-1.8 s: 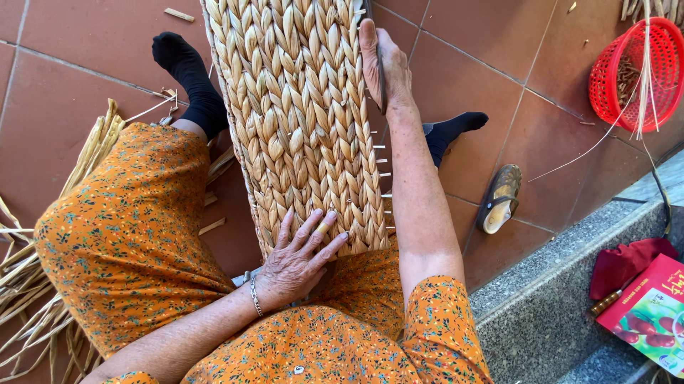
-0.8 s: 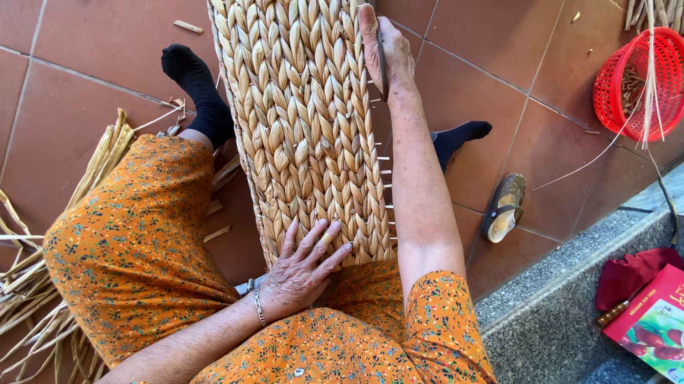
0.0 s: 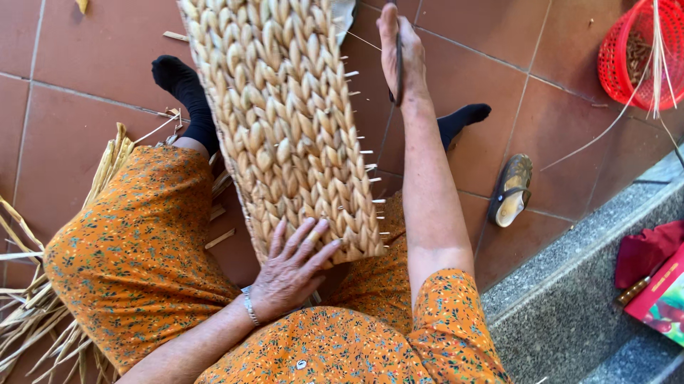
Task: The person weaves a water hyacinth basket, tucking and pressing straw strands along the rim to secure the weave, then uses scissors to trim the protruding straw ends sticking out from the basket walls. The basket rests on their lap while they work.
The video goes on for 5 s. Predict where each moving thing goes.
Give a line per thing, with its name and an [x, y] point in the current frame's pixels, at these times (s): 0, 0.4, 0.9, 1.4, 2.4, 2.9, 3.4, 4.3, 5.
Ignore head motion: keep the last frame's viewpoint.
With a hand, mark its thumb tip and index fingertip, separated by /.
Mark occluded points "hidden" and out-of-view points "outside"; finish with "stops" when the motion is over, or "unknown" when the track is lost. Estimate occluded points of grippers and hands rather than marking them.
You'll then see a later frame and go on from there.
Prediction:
woven water hyacinth basket: [286, 126] [261, 139] [265, 177] [267, 190] [333, 187] [310, 197] [310, 206] [303, 196] [299, 191]
dark metal scissors: [399, 55] [410, 145] [397, 215] [378, 217] [452, 237] [412, 253] [396, 256] [358, 227] [350, 222]
left hand: [322, 278]/[335, 240] [268, 239]/[251, 215] [218, 206]/[215, 192] [194, 200]/[205, 189] [273, 172]/[297, 172] [234, 157]/[254, 162] unknown
right hand: [386, 5]/[380, 19] [406, 124]/[392, 133] [385, 194]/[387, 194] [364, 202]/[369, 197] [432, 230]/[455, 216] [392, 252]/[400, 237] [410, 255]/[388, 243] [362, 202]/[348, 221] [349, 189]/[341, 212]

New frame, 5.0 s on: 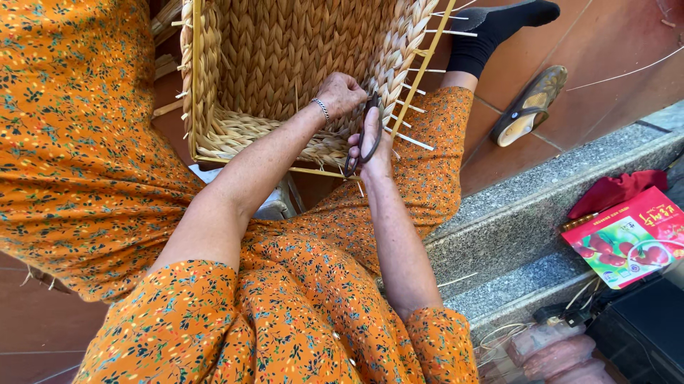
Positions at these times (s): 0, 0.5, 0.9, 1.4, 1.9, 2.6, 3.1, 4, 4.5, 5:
woven water hyacinth basket: [299, 66] [296, 65] [301, 73] [298, 74] [298, 80] [297, 86] [297, 85] [299, 87] [297, 91] [306, 90]
dark metal scissors: [366, 128] [371, 134] [401, 125] [382, 106] [374, 117] [375, 125] [399, 118] [387, 128] [381, 127] [367, 138]
left hand: [382, 91]/[371, 93] [353, 81]/[351, 73] [372, 122]/[366, 112] [366, 106]/[361, 106] [341, 102]/[344, 90] [362, 134]/[357, 129] [352, 122]/[355, 105] [373, 134]/[368, 136] [374, 132]/[369, 135] [301, 79]/[302, 76]
right hand: [377, 82]/[355, 110] [375, 104]/[355, 112] [398, 152]/[401, 104] [380, 110]/[387, 99] [371, 115]/[376, 115] [365, 140]/[368, 138] [396, 140]/[396, 103] [400, 133]/[402, 118] [386, 141]/[390, 144] [363, 158]/[369, 121]

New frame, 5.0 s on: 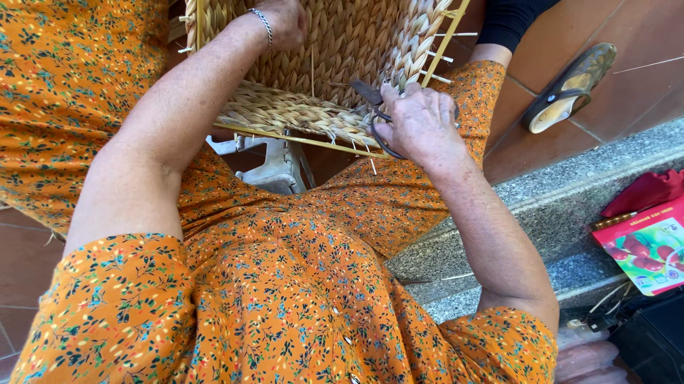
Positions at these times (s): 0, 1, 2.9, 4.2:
woven water hyacinth basket: [321, 55] [318, 51] [325, 42] [329, 22]
dark metal scissors: [383, 109] [342, 108] [279, 80] [240, 47]
left hand: [315, 42]/[317, 39] [325, 70]/[311, 62] outside outside
right hand: [377, 131]/[386, 90] [324, 116]/[355, 101] [287, 11]/[237, 67] outside/[214, 26]

